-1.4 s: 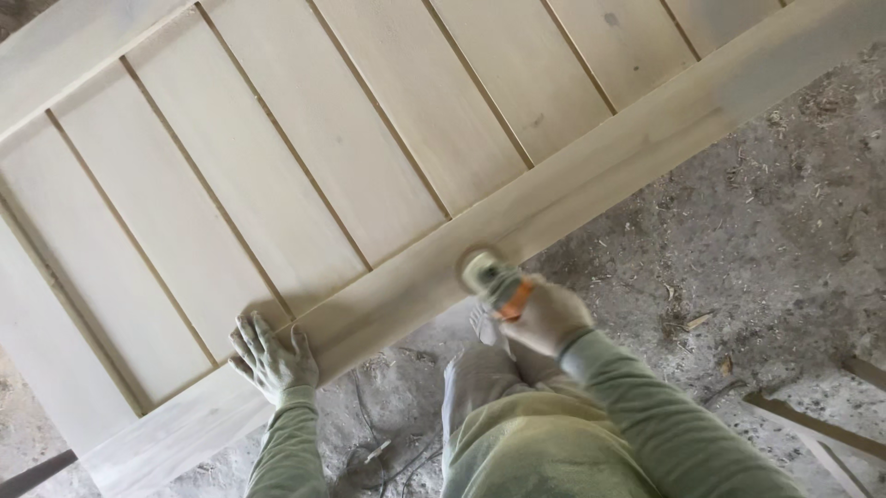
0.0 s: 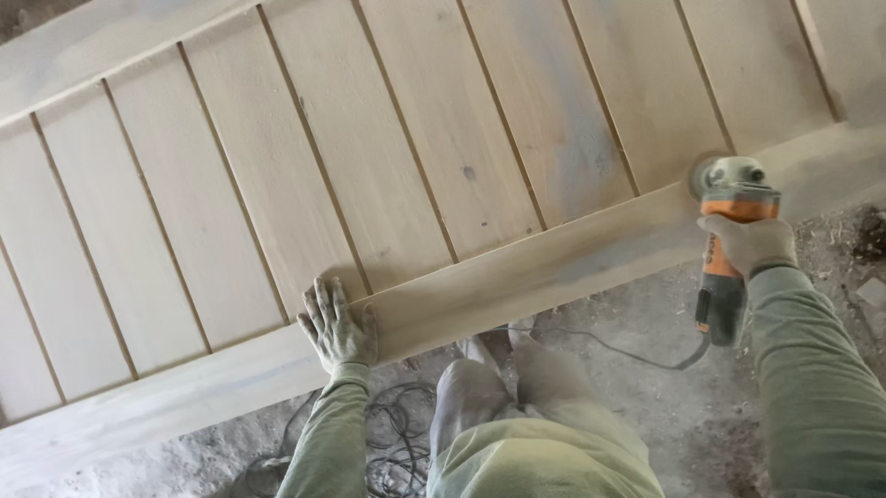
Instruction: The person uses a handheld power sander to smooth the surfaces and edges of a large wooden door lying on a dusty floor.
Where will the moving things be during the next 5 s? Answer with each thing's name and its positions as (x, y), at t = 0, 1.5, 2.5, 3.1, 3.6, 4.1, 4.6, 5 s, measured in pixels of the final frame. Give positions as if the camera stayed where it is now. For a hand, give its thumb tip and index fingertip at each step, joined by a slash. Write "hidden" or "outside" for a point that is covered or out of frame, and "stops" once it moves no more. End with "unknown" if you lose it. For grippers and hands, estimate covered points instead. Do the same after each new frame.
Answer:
orange and gray corded power sander: (735, 221) (696, 258) (576, 316) (646, 301) (684, 291) (726, 267) (606, 297) (581, 308)
right hand: (705, 224)/(726, 222) (674, 280)/(695, 270) (571, 337)/(588, 319) (632, 327)/(653, 302) (668, 311)/(686, 293) (699, 282)/(716, 281) (588, 316)/(600, 304) (575, 325)/(589, 314)

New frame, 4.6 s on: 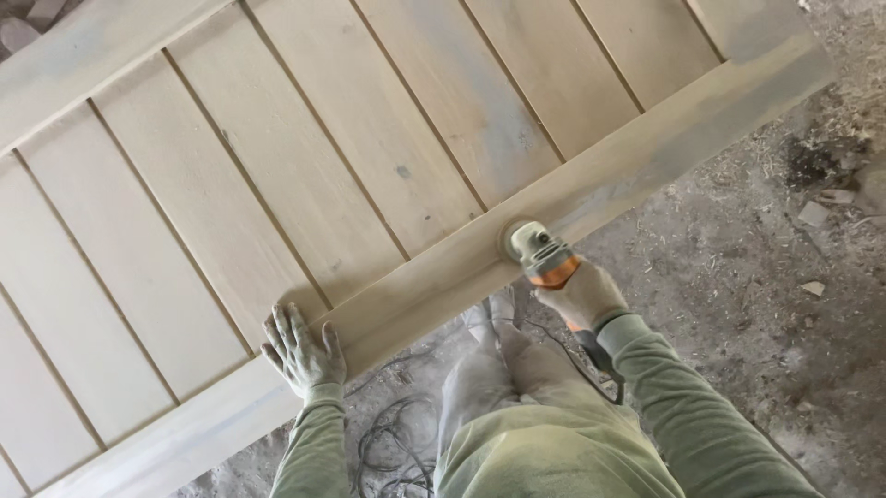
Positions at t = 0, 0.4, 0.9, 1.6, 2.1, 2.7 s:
orange and gray corded power sander: (552, 268) (531, 283) (678, 211) (549, 283) (518, 282) (740, 171)
left hand: (328, 322)/(288, 304) (331, 322)/(291, 303) (332, 320)/(289, 302) (334, 317)/(290, 302) (333, 324)/(288, 306) (673, 269)/(659, 244)
right hand: (539, 290)/(549, 276) (528, 301)/(541, 287) (657, 225)/(690, 222) (535, 303)/(550, 291) (515, 301)/(530, 285) (730, 189)/(737, 170)

